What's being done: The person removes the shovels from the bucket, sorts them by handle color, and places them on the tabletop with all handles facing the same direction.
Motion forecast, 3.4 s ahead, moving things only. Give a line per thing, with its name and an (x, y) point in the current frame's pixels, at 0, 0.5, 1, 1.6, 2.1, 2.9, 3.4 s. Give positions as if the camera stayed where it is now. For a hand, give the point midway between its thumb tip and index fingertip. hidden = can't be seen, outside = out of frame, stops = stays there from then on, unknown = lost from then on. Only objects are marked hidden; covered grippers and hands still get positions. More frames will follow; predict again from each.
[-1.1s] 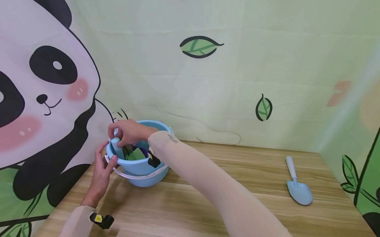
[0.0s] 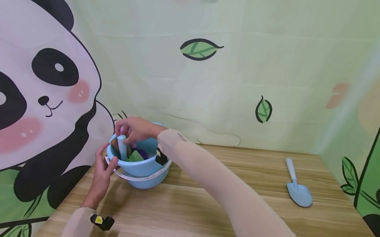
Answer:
light blue shovel: (124, 157) (126, 158) (128, 158) (129, 156) (127, 151) (132, 130) (152, 115)
right hand: (124, 139) (125, 142) (128, 140) (129, 138) (129, 128) (133, 105) (152, 90)

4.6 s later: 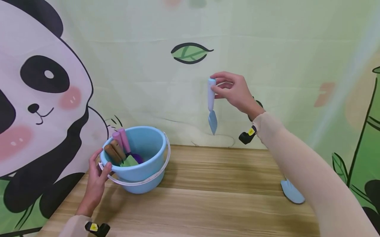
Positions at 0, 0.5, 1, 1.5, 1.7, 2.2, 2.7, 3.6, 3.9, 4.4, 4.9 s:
light blue shovel: (211, 109) (231, 116) (246, 125) (257, 134) (259, 137) (267, 150) (270, 158) (270, 165) (270, 166) (269, 170) (270, 173)
right hand: (207, 86) (227, 93) (241, 102) (250, 109) (253, 113) (259, 124) (261, 132) (259, 138) (259, 139) (259, 142) (259, 146)

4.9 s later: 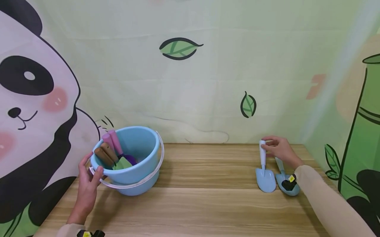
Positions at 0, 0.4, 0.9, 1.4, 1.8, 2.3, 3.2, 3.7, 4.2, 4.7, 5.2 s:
light blue shovel: (264, 167) (265, 170) (265, 171) (265, 171) (264, 172) (265, 173) (260, 175) stops
right hand: (253, 141) (252, 144) (251, 146) (251, 148) (251, 149) (251, 148) (252, 145) (251, 142) (247, 137) (241, 132) (228, 125)

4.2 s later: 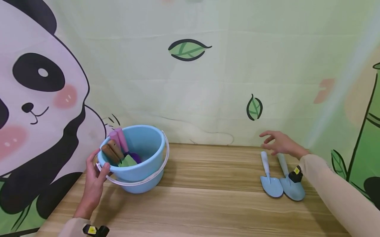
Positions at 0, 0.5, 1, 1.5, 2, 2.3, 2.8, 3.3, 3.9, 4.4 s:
right hand: (252, 140) (246, 134) (234, 126) (214, 120) (194, 118) (183, 118) (165, 118) (148, 117) (128, 122) (120, 129)

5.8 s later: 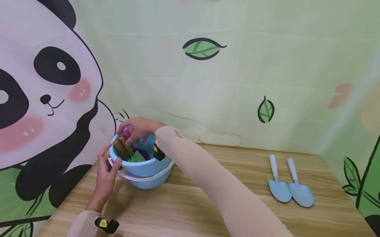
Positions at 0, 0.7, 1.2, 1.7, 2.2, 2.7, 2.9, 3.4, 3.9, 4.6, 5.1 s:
green shovel with wooden handle: (132, 154) (132, 154) (134, 153) (135, 152) (135, 152) (137, 147) (138, 144) (140, 137) (141, 131) (149, 126) (156, 121)
right hand: (125, 139) (125, 140) (126, 140) (128, 138) (130, 137) (133, 130) (135, 126) (138, 119) (141, 113) (148, 105) (154, 101)

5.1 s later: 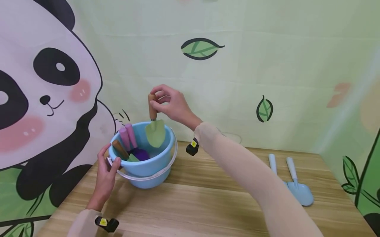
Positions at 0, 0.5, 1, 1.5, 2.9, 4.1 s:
green shovel with wooden handle: (154, 121) (162, 117) (173, 113) (190, 111) (234, 127) (246, 148)
right hand: (153, 101) (162, 97) (172, 92) (188, 91) (229, 106) (240, 125)

